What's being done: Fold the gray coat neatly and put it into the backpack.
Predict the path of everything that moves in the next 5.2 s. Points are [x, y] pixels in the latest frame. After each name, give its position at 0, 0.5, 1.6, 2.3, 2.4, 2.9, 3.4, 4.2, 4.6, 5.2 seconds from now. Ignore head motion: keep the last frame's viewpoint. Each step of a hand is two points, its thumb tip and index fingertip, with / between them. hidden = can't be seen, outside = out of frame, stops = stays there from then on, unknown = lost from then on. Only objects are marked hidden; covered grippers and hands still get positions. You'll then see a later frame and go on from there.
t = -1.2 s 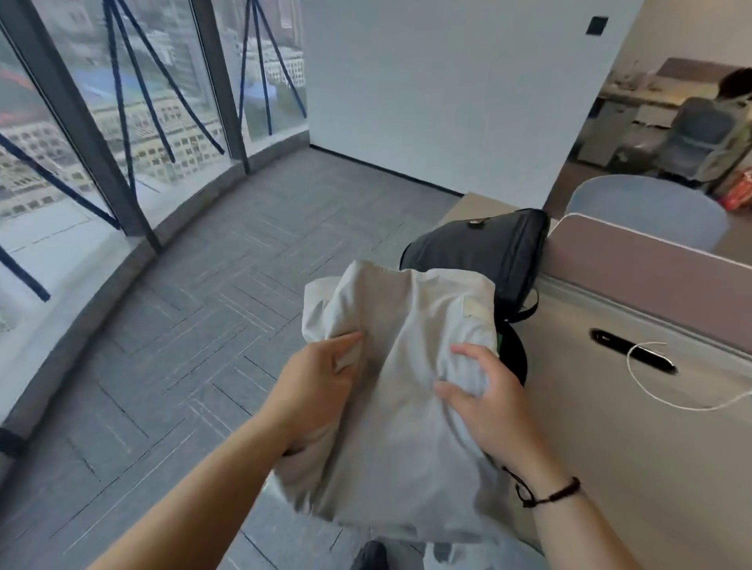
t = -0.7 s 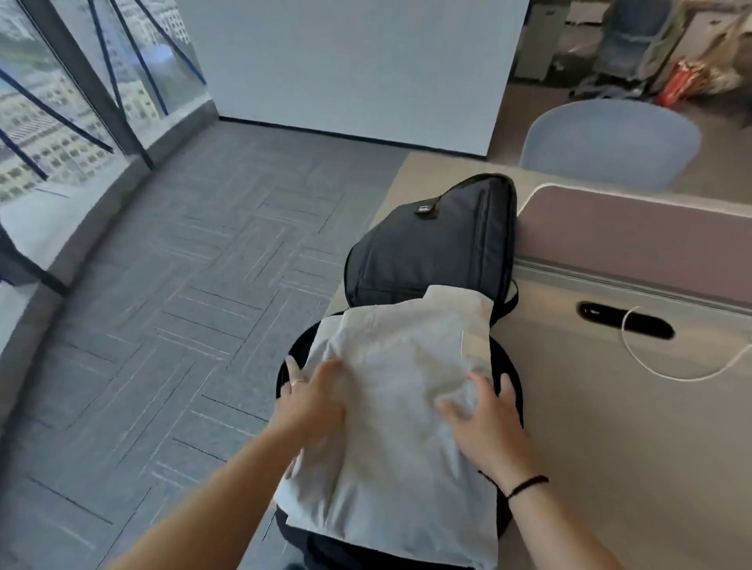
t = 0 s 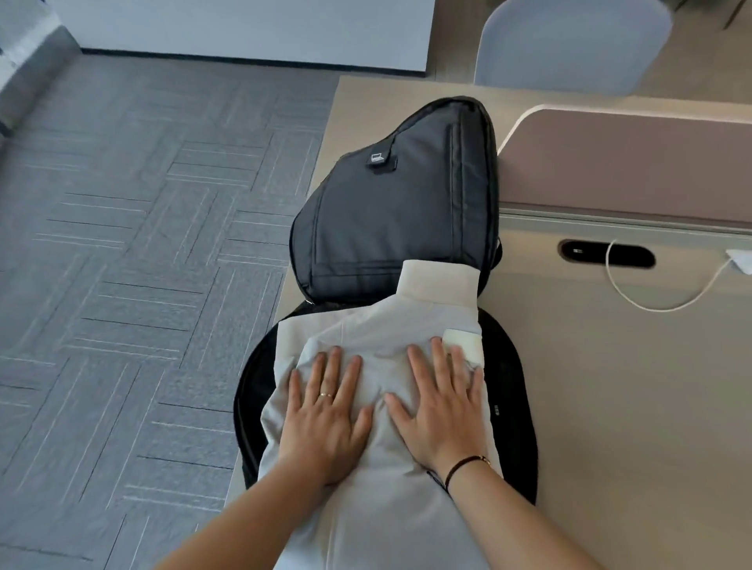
folded light gray coat: [382, 433] [362, 447] hidden hidden hidden hidden hidden hidden hidden hidden
left hand: [367, 406]/[352, 356] [358, 437]/[356, 381] unknown
right hand: [390, 395]/[415, 349] [406, 437]/[440, 405] unknown

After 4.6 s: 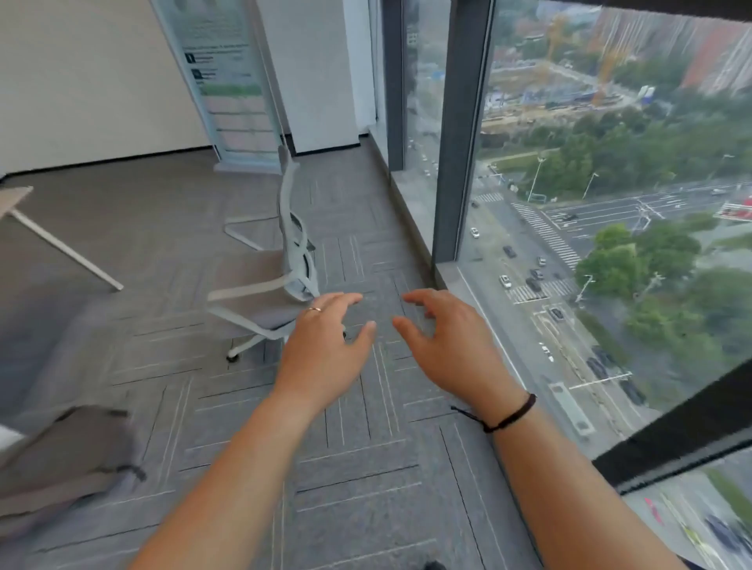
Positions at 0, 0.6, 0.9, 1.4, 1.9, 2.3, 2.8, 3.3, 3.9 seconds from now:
gray office chair with taupe seat: [273, 277] [273, 277] [273, 277] [267, 273] [267, 283] [248, 281] [209, 279] [153, 280] [88, 279]
left hand: [372, 321]/[362, 293] [304, 185]/[298, 176] [296, 158]/[290, 153] [292, 163]/[283, 168] [280, 161]/[282, 173] [249, 162]/[245, 178] [195, 164]/[192, 186] [125, 154]/[125, 184] [45, 160]/[49, 183]
right hand: [394, 316]/[402, 294] [303, 175]/[307, 168] [305, 152]/[308, 147] [302, 149]/[295, 146] [283, 148]/[280, 161] [251, 152]/[253, 167] [196, 154]/[204, 165] [133, 161]/[139, 162] [52, 161]/[63, 166]

